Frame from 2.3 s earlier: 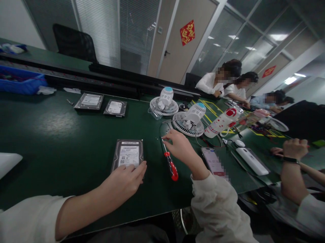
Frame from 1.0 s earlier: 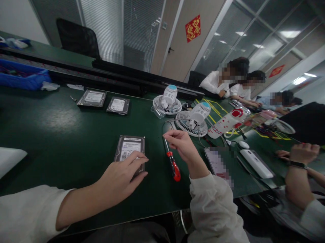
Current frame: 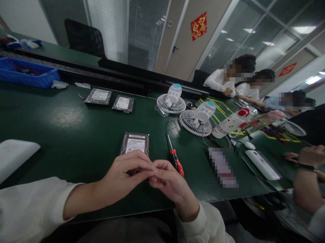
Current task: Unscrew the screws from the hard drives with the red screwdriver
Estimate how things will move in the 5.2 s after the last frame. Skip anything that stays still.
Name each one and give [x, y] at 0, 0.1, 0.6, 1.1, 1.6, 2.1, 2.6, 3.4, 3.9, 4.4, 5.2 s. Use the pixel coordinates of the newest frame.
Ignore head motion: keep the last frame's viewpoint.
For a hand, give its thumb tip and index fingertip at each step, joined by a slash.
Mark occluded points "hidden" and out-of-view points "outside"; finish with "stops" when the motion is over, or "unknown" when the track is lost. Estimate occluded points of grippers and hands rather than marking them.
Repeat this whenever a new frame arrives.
left hand: [152, 171]/[157, 171] [152, 171]/[156, 172] [151, 168]/[153, 170] [150, 170]/[150, 172] [144, 168]/[146, 169] [145, 165]/[142, 166] [144, 165]/[142, 166] [144, 165]/[143, 167] [144, 165]/[144, 170] [144, 166]/[144, 169] [145, 184]/[148, 182]
right hand: [153, 170]/[151, 173] [152, 171]/[151, 173] [150, 169]/[152, 173] [149, 172]/[152, 174] [149, 172]/[152, 173] [148, 172]/[150, 173] [148, 171]/[149, 172] [149, 170]/[149, 171] [149, 170]/[149, 172] [148, 170]/[149, 171] [171, 164]/[177, 160]

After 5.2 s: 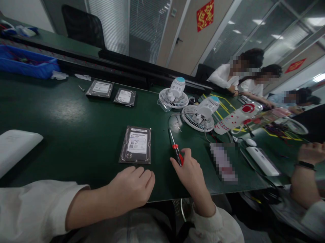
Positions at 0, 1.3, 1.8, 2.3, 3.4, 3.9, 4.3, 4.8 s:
red and black screwdriver: [177, 151] [187, 127] [181, 132] [177, 133] [171, 132] stops
left hand: [147, 176]/[151, 175] [145, 179]/[154, 165] stops
right hand: [173, 158]/[179, 154] [181, 118]/[200, 103] [173, 127]/[194, 107] [169, 130]/[189, 110] [186, 127]/[177, 107] [180, 129]/[183, 107] [177, 131]/[184, 108] [184, 129]/[184, 106]

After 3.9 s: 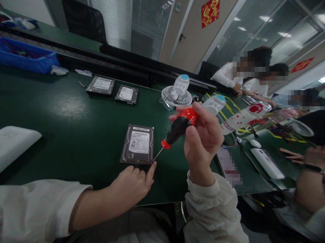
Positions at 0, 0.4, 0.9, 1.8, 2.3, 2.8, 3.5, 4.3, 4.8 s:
right hand: [188, 129]/[193, 106] [185, 132]/[194, 107] [192, 129]/[194, 104] [187, 136]/[197, 112] [188, 135]/[194, 107] [181, 136]/[198, 111] [181, 134]/[197, 108] [177, 139]/[195, 111] [185, 137]/[196, 111]

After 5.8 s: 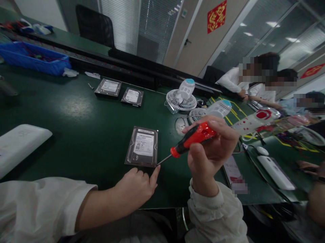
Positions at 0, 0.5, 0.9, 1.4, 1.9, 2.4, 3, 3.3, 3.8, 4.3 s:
red and black screwdriver: [187, 142] [184, 138] [184, 137] [182, 136] [186, 140] [184, 138] [184, 138] [183, 138] [186, 139] [182, 137]
right hand: [192, 144]/[209, 123] [199, 140]/[205, 115] [200, 138]/[204, 114] [193, 139]/[205, 114] [192, 144]/[205, 119] [194, 143]/[206, 115] [188, 142]/[211, 114] [193, 141]/[207, 117] [188, 143]/[210, 115] [195, 140]/[199, 109]

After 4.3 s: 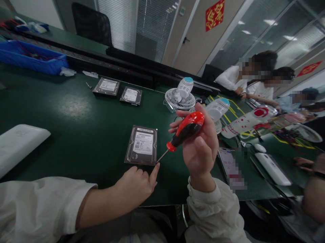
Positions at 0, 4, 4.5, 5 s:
red and black screwdriver: [181, 135] [184, 139] [186, 140] [183, 139]
right hand: [194, 138]/[197, 107] [198, 133]/[201, 110] [196, 136]/[209, 113] [198, 136]/[203, 111]

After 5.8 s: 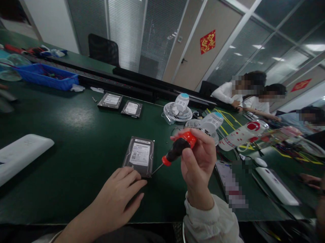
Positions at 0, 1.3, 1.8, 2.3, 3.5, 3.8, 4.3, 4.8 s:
left hand: [139, 190]/[147, 186] [139, 185]/[150, 178] [138, 185]/[150, 179] [137, 185]/[150, 179] [136, 187]/[150, 180] [130, 203]/[145, 194] unknown
right hand: [186, 149]/[192, 132] [189, 149]/[193, 131] [185, 150]/[200, 128] [189, 149]/[193, 129] [188, 146]/[189, 127] [188, 149]/[191, 128] [183, 151]/[192, 132] [188, 151]/[194, 127]

